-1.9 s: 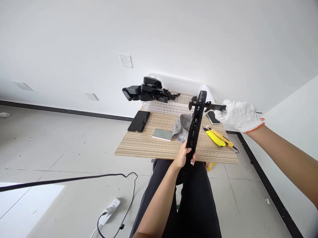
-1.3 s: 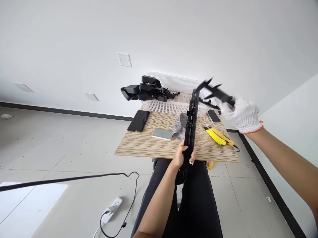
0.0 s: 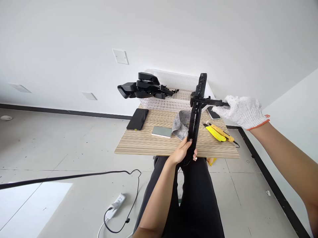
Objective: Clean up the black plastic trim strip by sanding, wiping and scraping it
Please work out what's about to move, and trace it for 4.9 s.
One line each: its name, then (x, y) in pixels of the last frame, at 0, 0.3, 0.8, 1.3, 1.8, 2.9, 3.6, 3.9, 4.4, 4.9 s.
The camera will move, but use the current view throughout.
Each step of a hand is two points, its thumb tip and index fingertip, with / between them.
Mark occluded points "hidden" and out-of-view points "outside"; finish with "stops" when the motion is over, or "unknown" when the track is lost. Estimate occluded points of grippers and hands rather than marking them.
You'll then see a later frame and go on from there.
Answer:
long black plastic trim strip: (195, 118) (195, 118) (196, 118) (195, 118) (196, 118) (194, 117) (190, 106) (188, 109) stops
black caliper: (214, 102) (213, 103) (210, 106) (210, 106) (207, 114) hidden (198, 101) (203, 118) (198, 123) (199, 124)
left hand: (193, 139)/(194, 143) (193, 139)/(194, 143) (193, 140)/(194, 144) (193, 140)/(193, 145) (193, 140)/(193, 144) (193, 139)/(194, 143) (187, 134)/(184, 129) (186, 133)/(183, 129) (185, 133)/(178, 130) (185, 133)/(178, 131)
right hand: (215, 108)/(228, 105) (220, 107)/(228, 110) (220, 109)/(225, 108) (219, 109)/(226, 111) (215, 116)/(223, 118) unknown

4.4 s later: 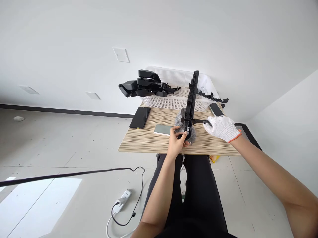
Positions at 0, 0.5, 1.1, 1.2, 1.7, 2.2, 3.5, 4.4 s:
black caliper: (201, 121) (201, 121) (203, 123) (203, 123) (201, 125) (201, 125) (204, 118) (200, 105)
right hand: (206, 123)/(212, 124) (205, 123)/(213, 125) (206, 125)/(213, 127) (206, 126)/(212, 127) (204, 127)/(211, 128) (201, 128)/(212, 127) (205, 118)/(213, 122) (204, 108)/(209, 109)

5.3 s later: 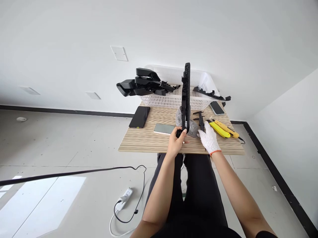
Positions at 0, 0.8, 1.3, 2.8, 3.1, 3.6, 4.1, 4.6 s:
long black plastic trim strip: (186, 99) (186, 100) (197, 94) (189, 91) stops
bright yellow utility knife: (219, 130) (209, 128) hidden (198, 126) (197, 125) (197, 122) (196, 122) (194, 126)
left hand: (187, 130)/(184, 131) (187, 131)/(185, 131) (188, 115)/(189, 120) (186, 120)/(182, 115) stops
right hand: (200, 129)/(204, 121) (210, 129)/(212, 123) unknown

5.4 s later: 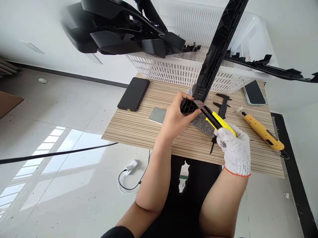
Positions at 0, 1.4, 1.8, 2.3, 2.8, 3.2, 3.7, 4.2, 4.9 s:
long black plastic trim strip: (216, 52) (213, 52) (212, 52) (211, 52) (209, 51) (209, 50) (211, 51) (212, 51) (215, 51)
bright yellow utility knife: (217, 120) (212, 122) (213, 120) (219, 117) (237, 113) (218, 122) (216, 120) (219, 118) (217, 117)
grey cloth: (202, 120) (202, 120) (202, 120) (202, 120) (211, 115) (208, 116) stops
right hand: (216, 131)/(214, 125) (214, 129)/(213, 126) (215, 128)/(214, 127) (220, 124)/(219, 128) (226, 125)/(230, 120) (214, 131)/(218, 124) (211, 129)/(215, 122) (210, 130)/(215, 122) (210, 129)/(212, 123)

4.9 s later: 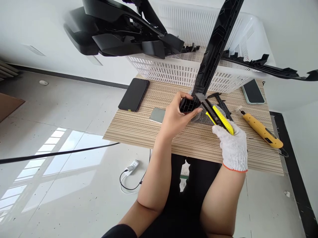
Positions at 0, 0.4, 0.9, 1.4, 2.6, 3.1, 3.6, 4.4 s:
long black plastic trim strip: (213, 52) (211, 52) (206, 53) stops
bright yellow utility knife: (217, 116) (210, 123) (208, 122) (214, 117) (214, 116) (216, 117) stops

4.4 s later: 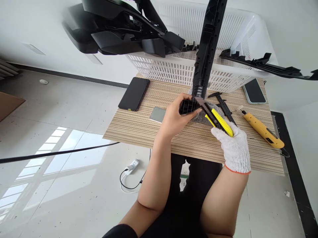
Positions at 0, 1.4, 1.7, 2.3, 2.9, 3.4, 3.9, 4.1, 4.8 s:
long black plastic trim strip: (206, 52) (207, 52) (207, 52) (207, 52) (209, 52) (200, 57) (194, 57) (193, 57) (210, 62)
bright yellow utility knife: (216, 118) (208, 125) (208, 123) (214, 118) (206, 125) (219, 115) (220, 115) (221, 114) (227, 114)
left hand: (199, 110)/(193, 103) (199, 111)/(194, 102) (199, 111)/(194, 102) (199, 111)/(194, 102) (200, 113)/(196, 101) (206, 113)/(200, 116) (193, 116)/(193, 97) (190, 112)/(193, 97) (205, 119)/(206, 100)
right hand: (210, 128)/(212, 120) (206, 131)/(209, 121) (206, 130)/(209, 121) (207, 130)/(209, 121) (205, 131)/(208, 122) (213, 126)/(215, 122) (214, 126)/(215, 122) (214, 126)/(215, 123) (220, 123)/(220, 124)

